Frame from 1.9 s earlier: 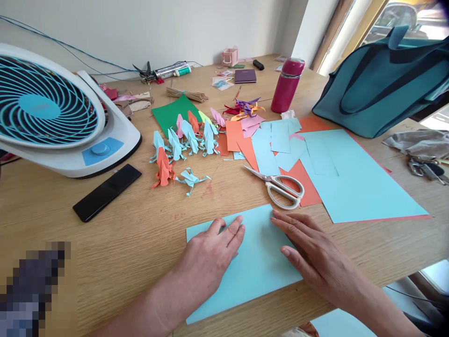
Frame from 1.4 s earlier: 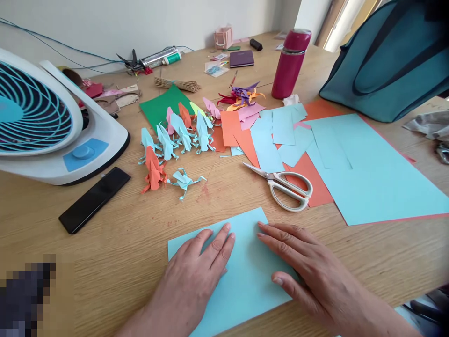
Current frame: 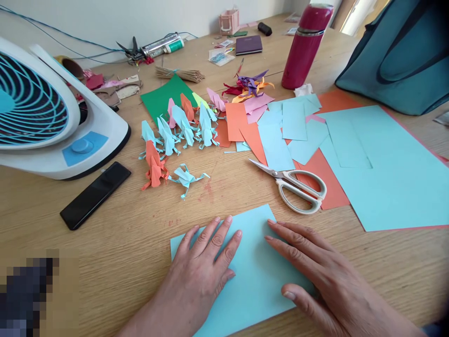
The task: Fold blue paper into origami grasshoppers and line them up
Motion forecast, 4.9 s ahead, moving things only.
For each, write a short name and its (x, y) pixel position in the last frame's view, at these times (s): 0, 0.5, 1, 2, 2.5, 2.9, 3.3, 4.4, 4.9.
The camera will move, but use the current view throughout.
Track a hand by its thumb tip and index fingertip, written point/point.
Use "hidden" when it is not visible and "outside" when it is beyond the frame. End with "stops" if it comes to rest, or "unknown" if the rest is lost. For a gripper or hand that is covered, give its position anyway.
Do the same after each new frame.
left hand: (233, 262)/(242, 235) (234, 262)/(242, 235) (233, 263)/(243, 235) (233, 262)/(243, 235) (230, 253)/(244, 236) (233, 259)/(240, 241) (242, 278)/(242, 251) (245, 309)/(254, 246) (245, 308)/(269, 247)
right hand: (283, 288)/(267, 239) (284, 254)/(267, 230) (276, 208)/(271, 215) (271, 252)/(250, 251) (244, 319)/(245, 296) outside/(253, 336) outside (275, 329)/(268, 319) (273, 336)/(267, 326)

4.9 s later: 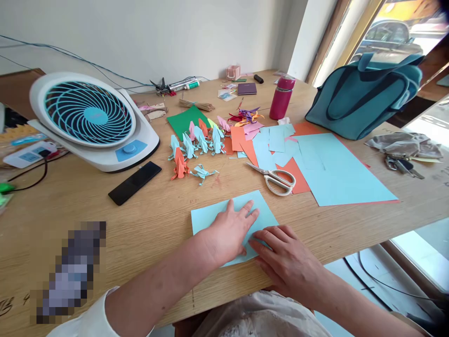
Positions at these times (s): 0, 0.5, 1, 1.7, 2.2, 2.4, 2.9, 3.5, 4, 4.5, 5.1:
light blue paper sheet: (236, 229) (235, 231) (234, 232) (234, 228) (234, 228) (234, 230) (233, 228) (234, 227) (232, 230) (238, 218) (241, 219)
left hand: (242, 251)/(258, 215) (244, 252)/(262, 217) (248, 258)/(258, 216) (240, 244)/(257, 215) (246, 245)/(262, 218) (246, 246)/(263, 219) (251, 246)/(262, 219) (252, 248)/(263, 218) (250, 246)/(262, 218) (262, 232)/(268, 203) (242, 230)/(255, 209)
right hand: (258, 257)/(255, 256) (274, 230)/(266, 218) (275, 227)/(267, 213) (276, 238)/(267, 230) (262, 262)/(256, 249) (271, 275)/(266, 263) (283, 259)/(273, 246) (289, 267)/(280, 255) (274, 270)/(263, 258) (289, 249)/(281, 236) (266, 234)/(258, 227)

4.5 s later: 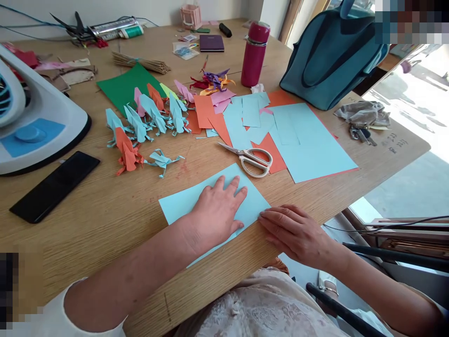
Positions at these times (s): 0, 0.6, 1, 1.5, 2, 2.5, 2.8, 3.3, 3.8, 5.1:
left hand: (241, 222)/(245, 189) (219, 223)/(232, 198) (222, 227)/(232, 209) (205, 224)/(224, 204) (210, 207)/(222, 206) (203, 227)/(223, 204) (202, 229)/(224, 204) (202, 231)/(222, 205) (204, 237)/(223, 205) (191, 261)/(224, 205)
right hand: (269, 236)/(261, 223) (245, 223)/(236, 217) (246, 222)/(233, 212) (242, 223)/(232, 216) (205, 245)/(197, 239) (195, 319)/(191, 313) (220, 250)/(212, 244) (216, 267)/(206, 256) (231, 258)/(218, 250) (275, 229)/(260, 222)

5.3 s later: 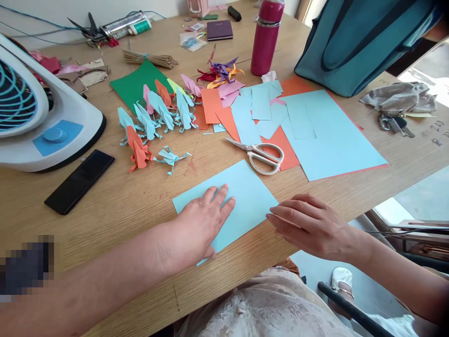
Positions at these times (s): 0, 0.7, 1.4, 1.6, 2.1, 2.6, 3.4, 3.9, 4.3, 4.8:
left hand: (211, 249)/(231, 202) (241, 228)/(234, 200) (227, 236)/(232, 203) (227, 235)/(232, 203) (229, 235)/(229, 203) (220, 233)/(238, 228) (197, 262)/(215, 260) (174, 280)/(193, 280) (188, 275)/(205, 269) (190, 242)/(202, 241)
right hand: (279, 228)/(267, 222) (274, 236)/(256, 230) (301, 215)/(289, 210) (268, 215)/(252, 209) (224, 187)/(216, 192) (214, 204)/(210, 192) stops

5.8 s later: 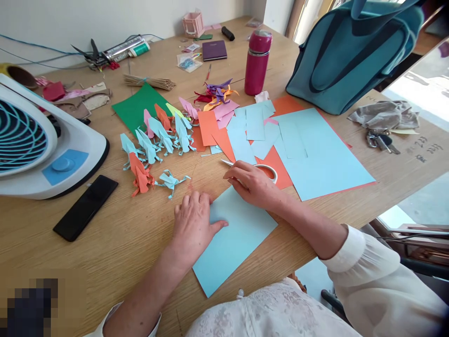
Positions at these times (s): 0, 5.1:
light blue paper sheet: (226, 238) (219, 169)
left hand: (222, 220)/(211, 206) (199, 185)/(204, 181)

